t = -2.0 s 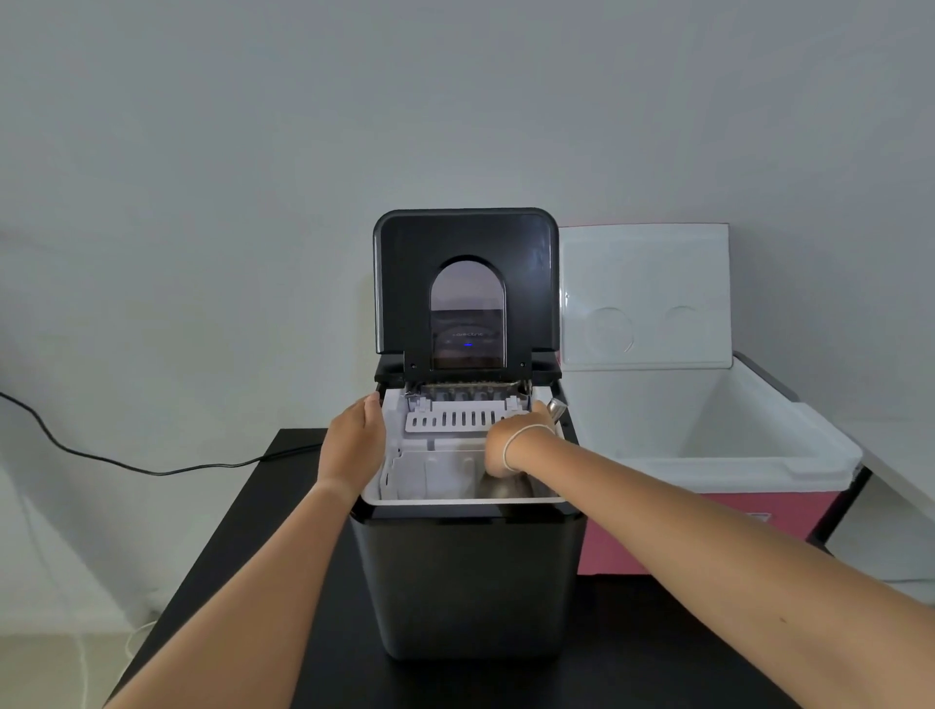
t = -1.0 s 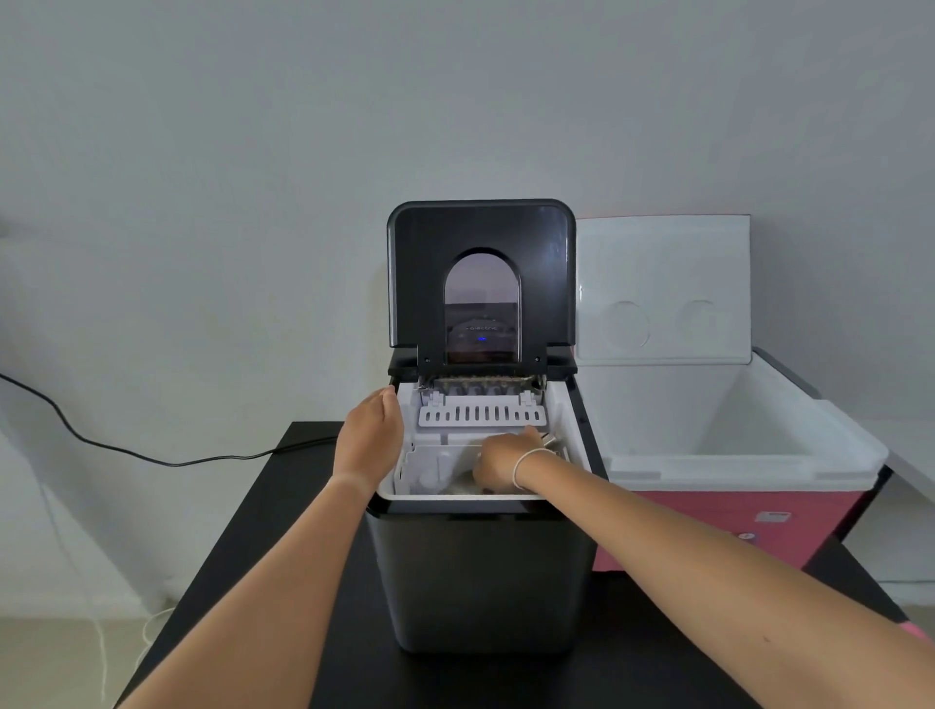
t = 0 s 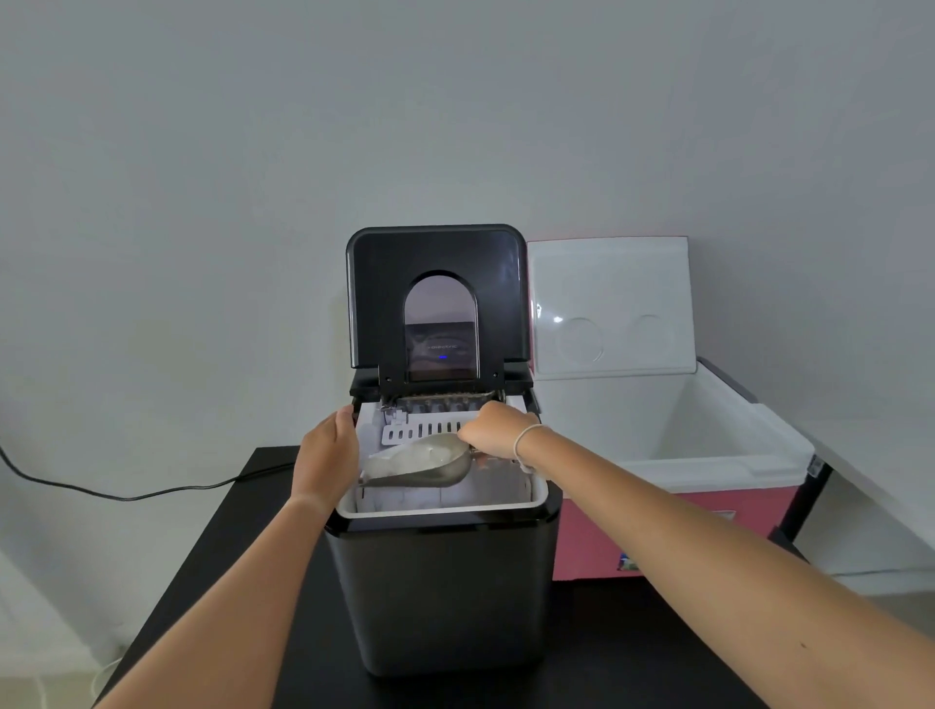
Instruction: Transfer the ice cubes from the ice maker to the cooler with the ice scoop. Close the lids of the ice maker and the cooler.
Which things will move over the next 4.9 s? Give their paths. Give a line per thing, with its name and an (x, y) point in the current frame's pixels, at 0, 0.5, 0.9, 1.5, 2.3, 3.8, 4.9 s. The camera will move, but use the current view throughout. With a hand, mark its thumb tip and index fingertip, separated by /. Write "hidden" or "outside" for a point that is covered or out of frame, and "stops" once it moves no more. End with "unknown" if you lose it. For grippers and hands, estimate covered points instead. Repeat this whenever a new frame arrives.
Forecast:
metal ice scoop: (431, 462) (527, 400) (630, 397) (642, 392) (436, 487) (450, 494) (450, 494)
bunch of ice cubes: (411, 459) (512, 392) (617, 393) hidden hidden hidden hidden
black ice maker lid with window: (438, 304) (438, 304) (438, 304) (438, 304) (438, 304) (440, 299) (439, 411)
left hand: (341, 412)/(367, 411) (339, 415)/(355, 407) (342, 412)/(359, 411) (341, 413)/(362, 417) (343, 411)/(359, 411) (340, 400)/(355, 420) (316, 389)/(365, 396)
right hand: (472, 438)/(478, 447) (563, 392)/(562, 409) (671, 390)/(671, 408) (676, 382)/(678, 394) (438, 457)/(430, 447) (530, 327)/(526, 327) (542, 384)/(524, 400)

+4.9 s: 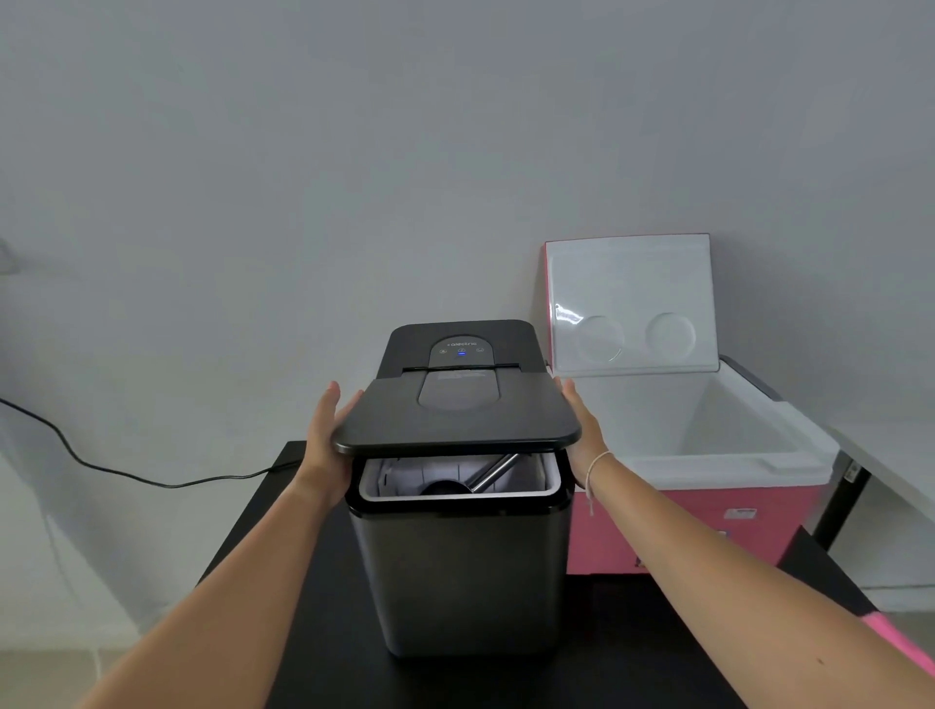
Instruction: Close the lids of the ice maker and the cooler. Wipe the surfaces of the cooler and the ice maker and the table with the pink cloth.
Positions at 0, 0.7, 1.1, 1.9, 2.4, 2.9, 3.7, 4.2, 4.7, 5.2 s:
black ice maker lid with window: (457, 405) (462, 428) (445, 420) stops
pink cooler lid with white underside: (631, 304) (631, 304) (631, 304) (631, 304) (634, 305) (624, 307) (673, 385) (682, 411) stops
left hand: (342, 382)/(388, 389) (376, 428)/(396, 401) (387, 391)/(374, 373) (591, 333)/(562, 322) (577, 294)/(581, 296) (561, 274)/(580, 296) (583, 377)/(604, 385) (638, 450)/(642, 472) (641, 477)/(601, 450) (648, 493)/(607, 439)
right hand: (558, 379)/(539, 394) (552, 401)/(531, 407) (590, 384)/(588, 402) (742, 340)/(725, 370) (729, 299)/(715, 316) (723, 271)/(698, 287) (831, 363)/(774, 388) (774, 460)/(760, 420) (782, 481)/(775, 425) (811, 622)/(805, 570)

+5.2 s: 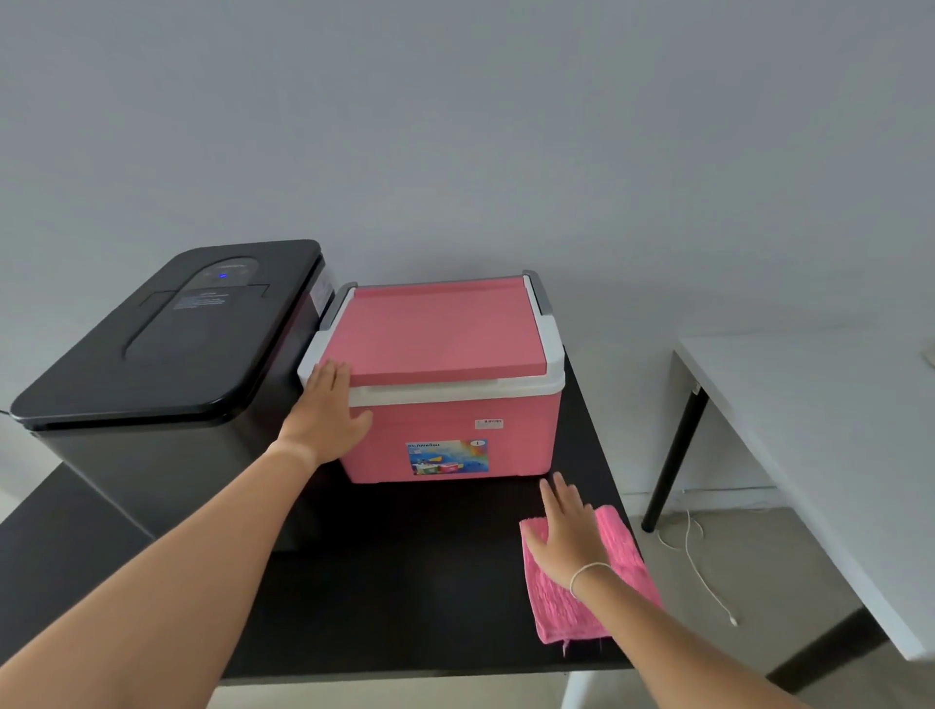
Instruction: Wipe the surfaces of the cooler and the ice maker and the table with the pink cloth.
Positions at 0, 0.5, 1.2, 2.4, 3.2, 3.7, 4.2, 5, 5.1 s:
pink cloth: (587, 576) (594, 564) (523, 351) (482, 298) (491, 302) (489, 349) (417, 376) (350, 364) (352, 361)
left hand: (368, 407)/(342, 357) (367, 417)/(341, 358) (368, 401)/(346, 360) (381, 345)/(374, 318) (379, 345)/(374, 319) (368, 352)/(365, 352) (234, 302)/(256, 310) (118, 320)/(132, 314) (117, 323)/(130, 324)
right hand: (524, 516)/(543, 473) (550, 533)/(556, 505) (493, 325)/(486, 318) (439, 288)/(455, 274) (444, 293)/(463, 279) (436, 336)/(452, 312) (368, 357)/(373, 337) (313, 338)/(333, 323) (316, 334)/(336, 319)

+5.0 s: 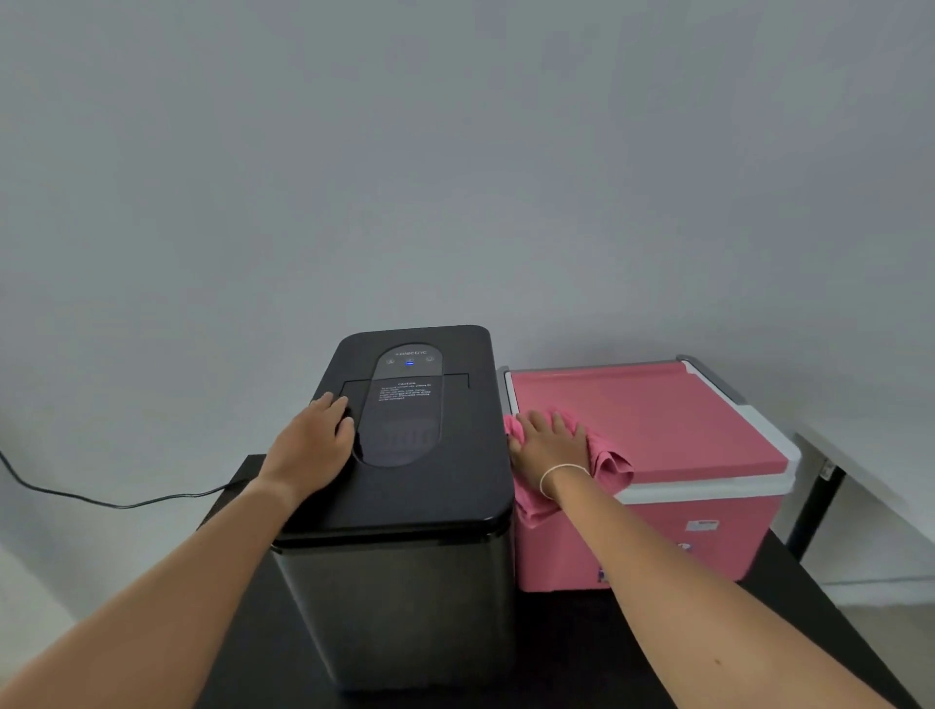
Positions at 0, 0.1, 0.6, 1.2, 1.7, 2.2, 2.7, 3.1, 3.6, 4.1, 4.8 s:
pink cloth: (564, 460) (562, 457) (549, 429) (495, 461) (490, 397) (476, 344) (382, 352) (464, 354) (468, 442) (409, 506) (375, 447)
left hand: (343, 415)/(342, 406) (342, 419)/(340, 417) (342, 418)/(341, 418) (340, 421)/(340, 424) (345, 419)/(343, 413) (348, 417)/(345, 389) (349, 416)/(344, 387) (345, 419)/(344, 392) (307, 421)/(312, 389) (278, 474)/(300, 472) (283, 468)/(299, 442)
right hand: (513, 430)/(517, 413) (512, 426)/(518, 407) (529, 404)/(526, 411) (472, 431)/(497, 401) (479, 370)/(477, 365) (466, 328)/(461, 327) (330, 350)/(340, 343) (411, 344)/(430, 334) (399, 422)/(435, 390) (328, 481)/(362, 435) (307, 426)/(336, 395)

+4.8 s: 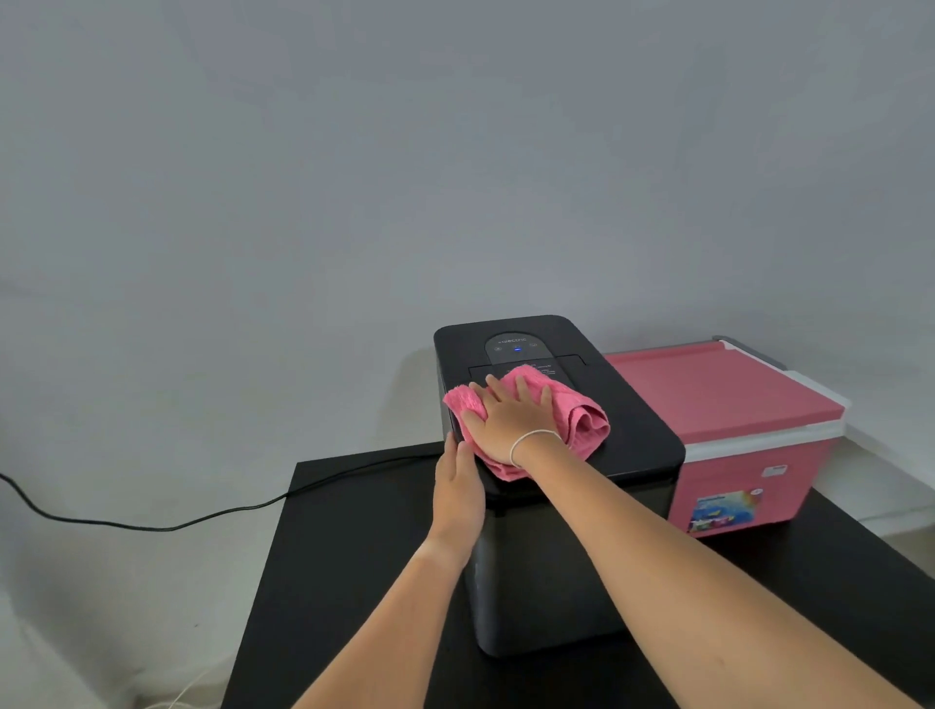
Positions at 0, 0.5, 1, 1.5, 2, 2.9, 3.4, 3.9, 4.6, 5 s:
pink cloth: (527, 420) (510, 394) (505, 404) (498, 402) (486, 413) (467, 389) (490, 448) (513, 441) (527, 421) (516, 423)
left hand: (466, 441)/(456, 421) (462, 443)/(451, 421) (463, 384)/(443, 364) (537, 384)/(499, 363) (506, 401)/(467, 389) (462, 384)/(453, 391) (480, 432)/(455, 420) (556, 425)/(516, 391) (517, 389)/(516, 392) (510, 404)/(489, 381)
right hand: (466, 404)/(473, 378) (453, 378)/(465, 355) (522, 340)/(514, 338) (584, 372)/(577, 354) (577, 371)/(574, 356) (576, 374)/(576, 356) (576, 377)/(576, 358) (584, 374)/(575, 357) (555, 365)/(538, 348) (540, 397)/(527, 371)

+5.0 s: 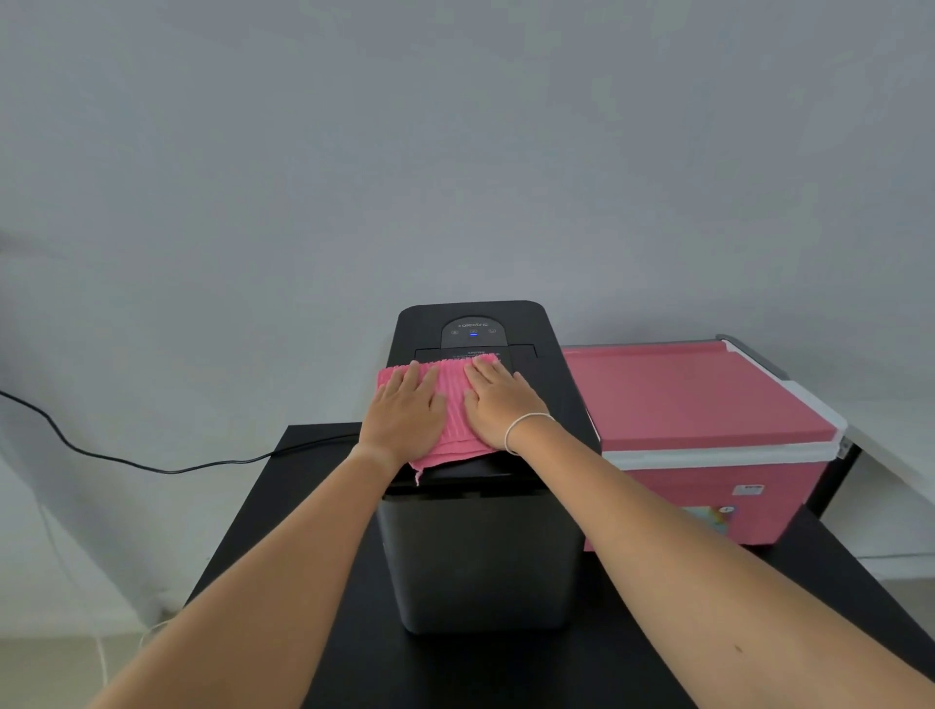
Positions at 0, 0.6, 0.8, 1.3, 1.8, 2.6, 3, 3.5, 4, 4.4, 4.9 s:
pink cloth: (446, 411) (462, 429) (462, 438) (467, 464) (464, 600) outside outside outside (710, 694) (701, 696) (621, 597)
left hand: (436, 391)/(428, 366) (405, 412)/(404, 407) (411, 418)/(407, 395) (391, 460)/(397, 429) (378, 629)/(380, 578) outside/(358, 695) outside/(363, 683) outside/(420, 693) outside/(540, 677) (631, 684)/(607, 630) (619, 679)/(596, 626)
right hand: (469, 387)/(469, 358) (475, 422)/(457, 392) (455, 433)/(467, 416) (458, 463)/(460, 433) (450, 620)/(464, 574) outside/(405, 682) outside/(512, 674) outside (685, 708)/(666, 646) outside/(664, 688) (588, 600)/(580, 562)

